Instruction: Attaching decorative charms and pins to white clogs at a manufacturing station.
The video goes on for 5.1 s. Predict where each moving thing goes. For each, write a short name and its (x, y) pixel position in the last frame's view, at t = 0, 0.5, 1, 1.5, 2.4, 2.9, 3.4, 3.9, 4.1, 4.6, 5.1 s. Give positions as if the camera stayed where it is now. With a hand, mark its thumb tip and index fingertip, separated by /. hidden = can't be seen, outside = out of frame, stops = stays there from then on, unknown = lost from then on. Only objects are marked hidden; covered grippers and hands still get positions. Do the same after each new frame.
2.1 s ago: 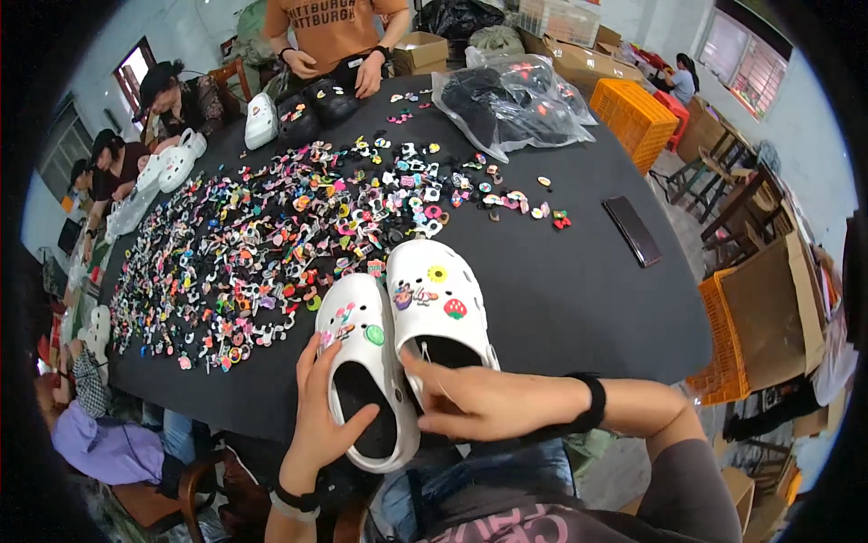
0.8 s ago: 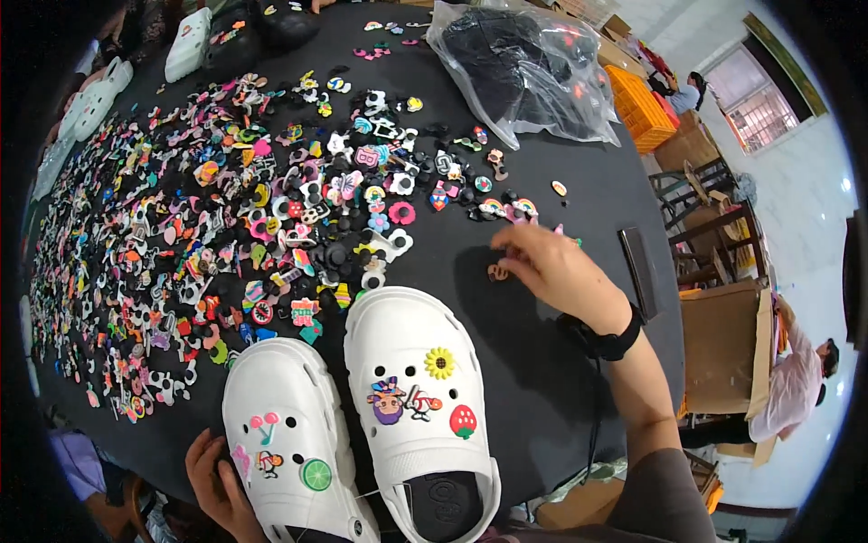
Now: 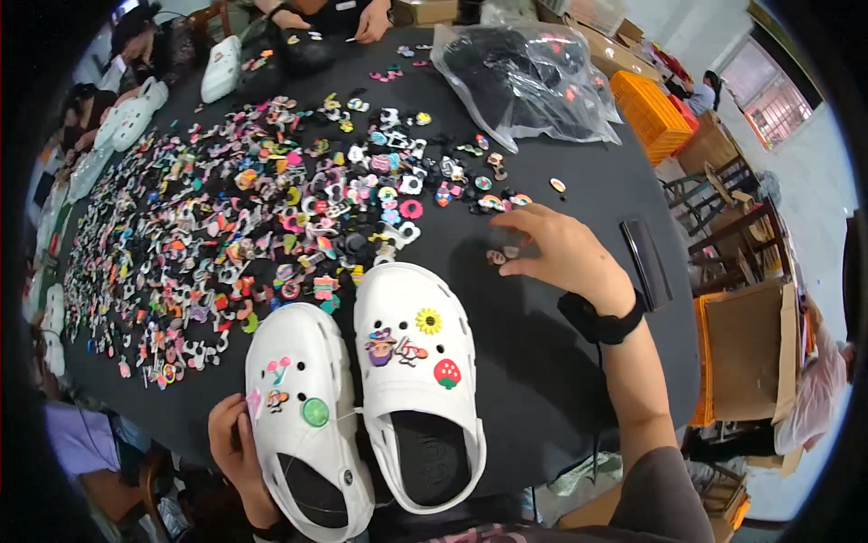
white clog with lime and cherry charms: (306, 418) (306, 418) (306, 418) (306, 418) (312, 471) (315, 463) (317, 460) (315, 464) (319, 458) (331, 435) (331, 387)
white clog with sunflower and strawberry charms: (418, 384) (418, 384) (418, 384) (418, 384) (401, 453) (405, 463) stops
white round charm: hidden hidden (386, 263) (386, 263) (386, 263) (389, 266) (432, 223) (439, 230) stops
blue flower charm: hidden hidden hidden hidden (407, 295) (407, 295) (407, 295) (419, 295) (437, 251) hidden hidden
small grey-white charm: hidden (401, 240) (463, 213) (467, 223) (467, 223) hidden hidden hidden hidden hidden hidden
left hand: (240, 416)/(239, 408) (249, 420)/(250, 411) (246, 422)/(248, 413) (240, 418)/(240, 411) (322, 525)/(254, 466) (307, 515)/(259, 447) (314, 510)/(262, 445) (311, 507)/(258, 445) (313, 494)/(264, 436) (329, 449)/(283, 398) (332, 403)/(295, 355)
right hand: (508, 264)/(501, 229) (406, 247)/(388, 232) (480, 227)/(473, 208) (491, 222)/(485, 204) (438, 418)/(427, 345) (407, 274)/(398, 249) (433, 238)/(430, 214) (432, 299)/(419, 277) (447, 257)/(447, 237) (419, 281)/(399, 254) (386, 255)/(370, 240)

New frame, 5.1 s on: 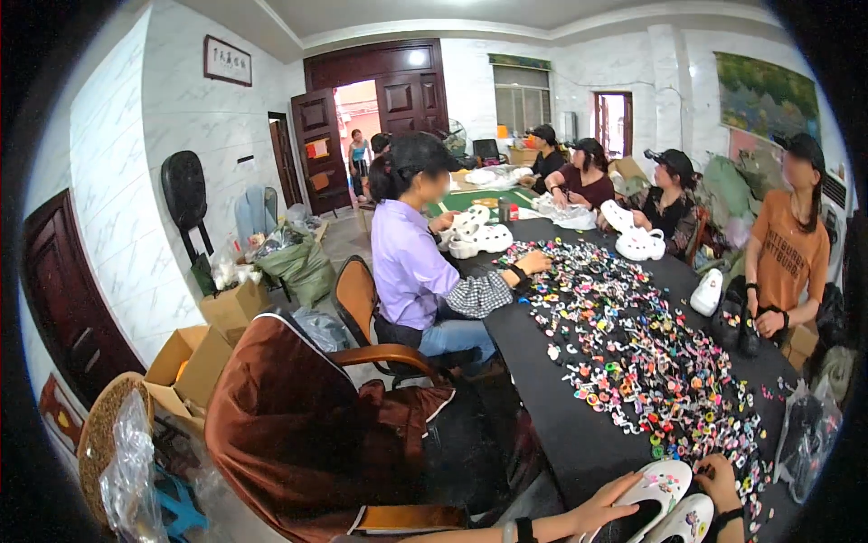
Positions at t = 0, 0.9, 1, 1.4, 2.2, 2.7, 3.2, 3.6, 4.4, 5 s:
white clog with lime and cherry charms: (640, 500) (656, 489) (652, 498) (635, 505) stops
white clog with sunflower and strawberry charms: (682, 524) (683, 518) (674, 533) outside outside stops
thin clear plastic tie: hidden hidden hidden hidden outside outside (664, 542) outside outside outside
left hand: (635, 505)/(641, 473) (651, 490)/(652, 460) (649, 501)/(657, 476) (619, 518)/(633, 501) outside/(641, 537) outside/(647, 537) outside/(649, 523) outside outside outside
right hand: (697, 482)/(704, 468) (719, 493)/(719, 486) (708, 522)/(706, 511) outside/(679, 542) outside outside/(685, 539) outside outside outside outside

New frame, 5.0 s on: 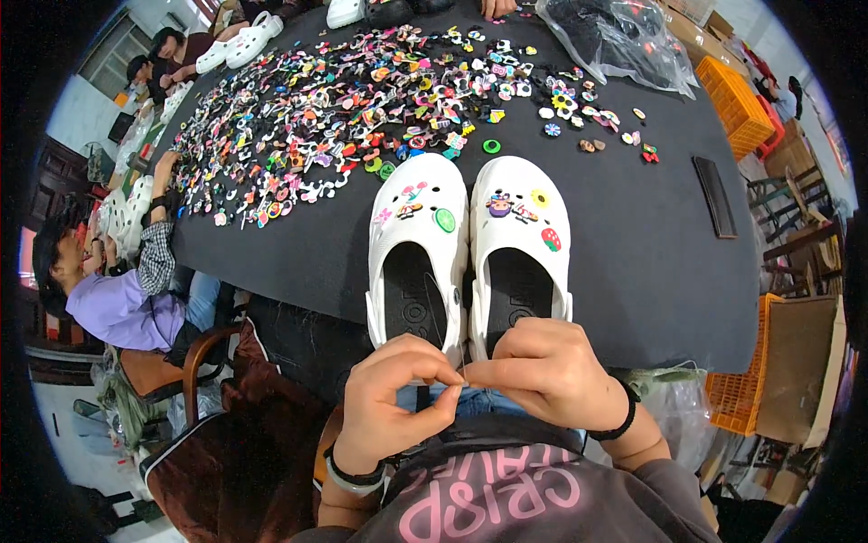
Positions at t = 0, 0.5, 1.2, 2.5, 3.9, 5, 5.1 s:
thin clear plastic tie: (461, 376) (463, 373) (465, 374) (468, 390) (471, 378) (485, 376) (485, 377)
left hand: (455, 389)/(451, 377) (455, 390)/(454, 377) (460, 390)/(456, 380) (461, 400)/(457, 390) (465, 390)/(460, 380) (482, 394)/(483, 388) (481, 394)/(482, 388)
right hand: (492, 386)/(474, 371) (498, 392)/(476, 369) (500, 398)/(477, 367) (484, 401)/(477, 391) (487, 388)/(481, 375) (504, 387)/(495, 378) (505, 386)/(494, 378)

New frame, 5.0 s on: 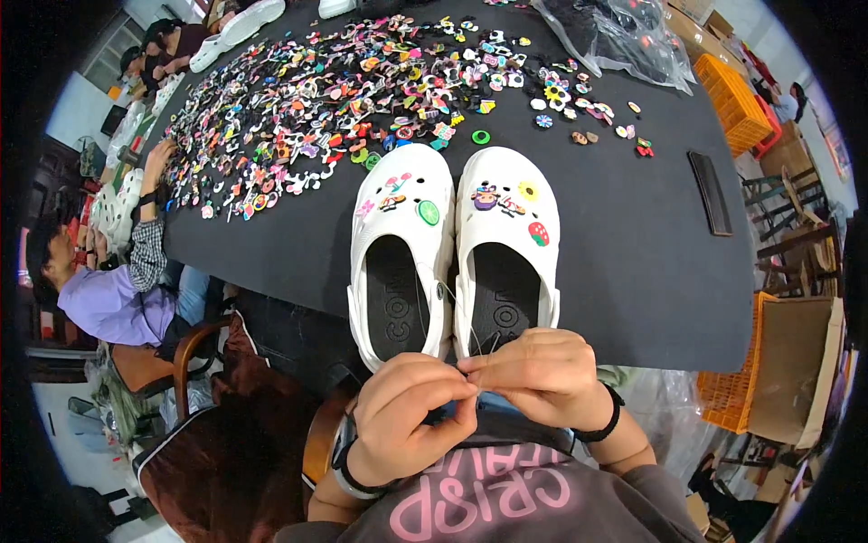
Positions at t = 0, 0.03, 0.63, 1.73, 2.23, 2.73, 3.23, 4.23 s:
thin clear plastic tie: (469, 375) (469, 375) (468, 373) (477, 360) (476, 362) (464, 354) (461, 356) (469, 351)
left hand: (466, 393)/(466, 388) (465, 392)/(465, 387) (469, 390)/(464, 385) (467, 371)/(467, 356) (466, 370)/(464, 357) (459, 361)/(456, 348) (455, 364)/(449, 351) (460, 361)/(457, 349)
right hand: (489, 385)/(479, 377) (489, 385)/(478, 377) (483, 387)/(475, 378) (489, 365)/(488, 361) (488, 370)/(486, 362) (475, 369)/(475, 353) (475, 368)/(472, 353) (481, 354)/(475, 353)

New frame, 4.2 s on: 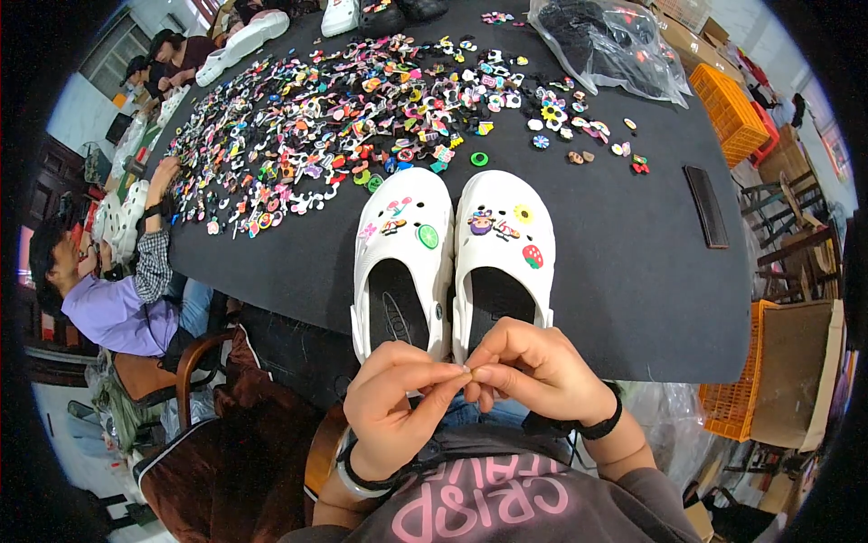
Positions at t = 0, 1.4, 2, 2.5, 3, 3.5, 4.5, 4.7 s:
left hand: (458, 378)/(455, 366) (447, 372)/(446, 359) (446, 367)/(440, 355) (452, 364)/(444, 354) (445, 363)/(438, 345) (450, 367)/(449, 353) (458, 382)/(465, 368) (452, 382)/(463, 369)
right hand: (478, 371)/(473, 370) (467, 374)/(465, 364) (466, 382)/(454, 358) (472, 378)/(458, 362) (468, 373)/(472, 367) (463, 369)/(464, 360) stops

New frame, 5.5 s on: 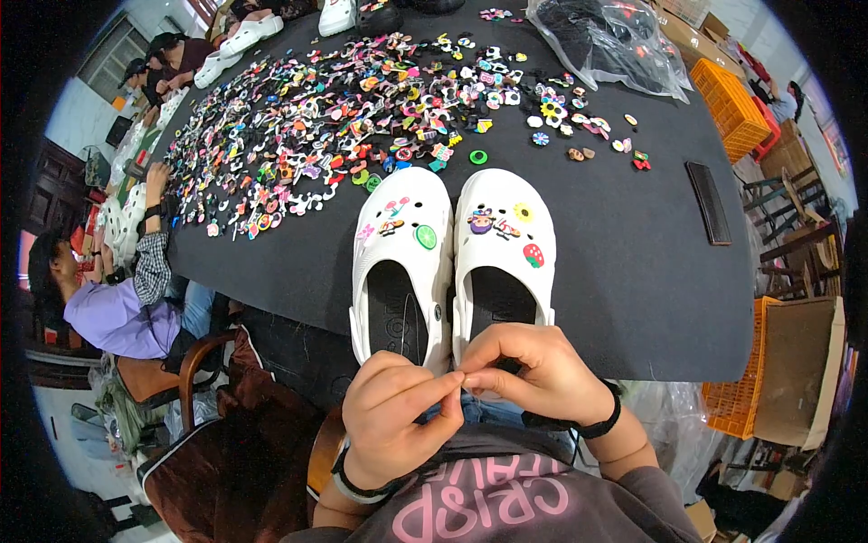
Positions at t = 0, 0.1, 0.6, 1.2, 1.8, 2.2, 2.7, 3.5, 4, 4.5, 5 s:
thin clear plastic tie: (461, 376) (461, 377) (458, 379) (468, 386) (479, 393) (476, 393) (473, 388) (476, 380) (486, 385) stops
left hand: (450, 391)/(457, 375) (450, 391)/(457, 376) (451, 384)/(455, 372) (461, 390)/(466, 377) (469, 399)/(457, 370) (478, 402)/(461, 360) (469, 400)/(471, 377) (468, 390)/(469, 374) (472, 387)/(473, 371) (469, 400)/(482, 385) (467, 403)/(486, 391)
right hand: (469, 381)/(467, 370) (468, 384)/(466, 373) (463, 385)/(460, 370) (475, 393)/(469, 378) (483, 399)/(481, 386) (481, 398)/(479, 385) (479, 393)/(474, 380) (474, 380)/(463, 367) (491, 392)/(469, 377) (496, 395)/(471, 381) (492, 402)/(470, 390)

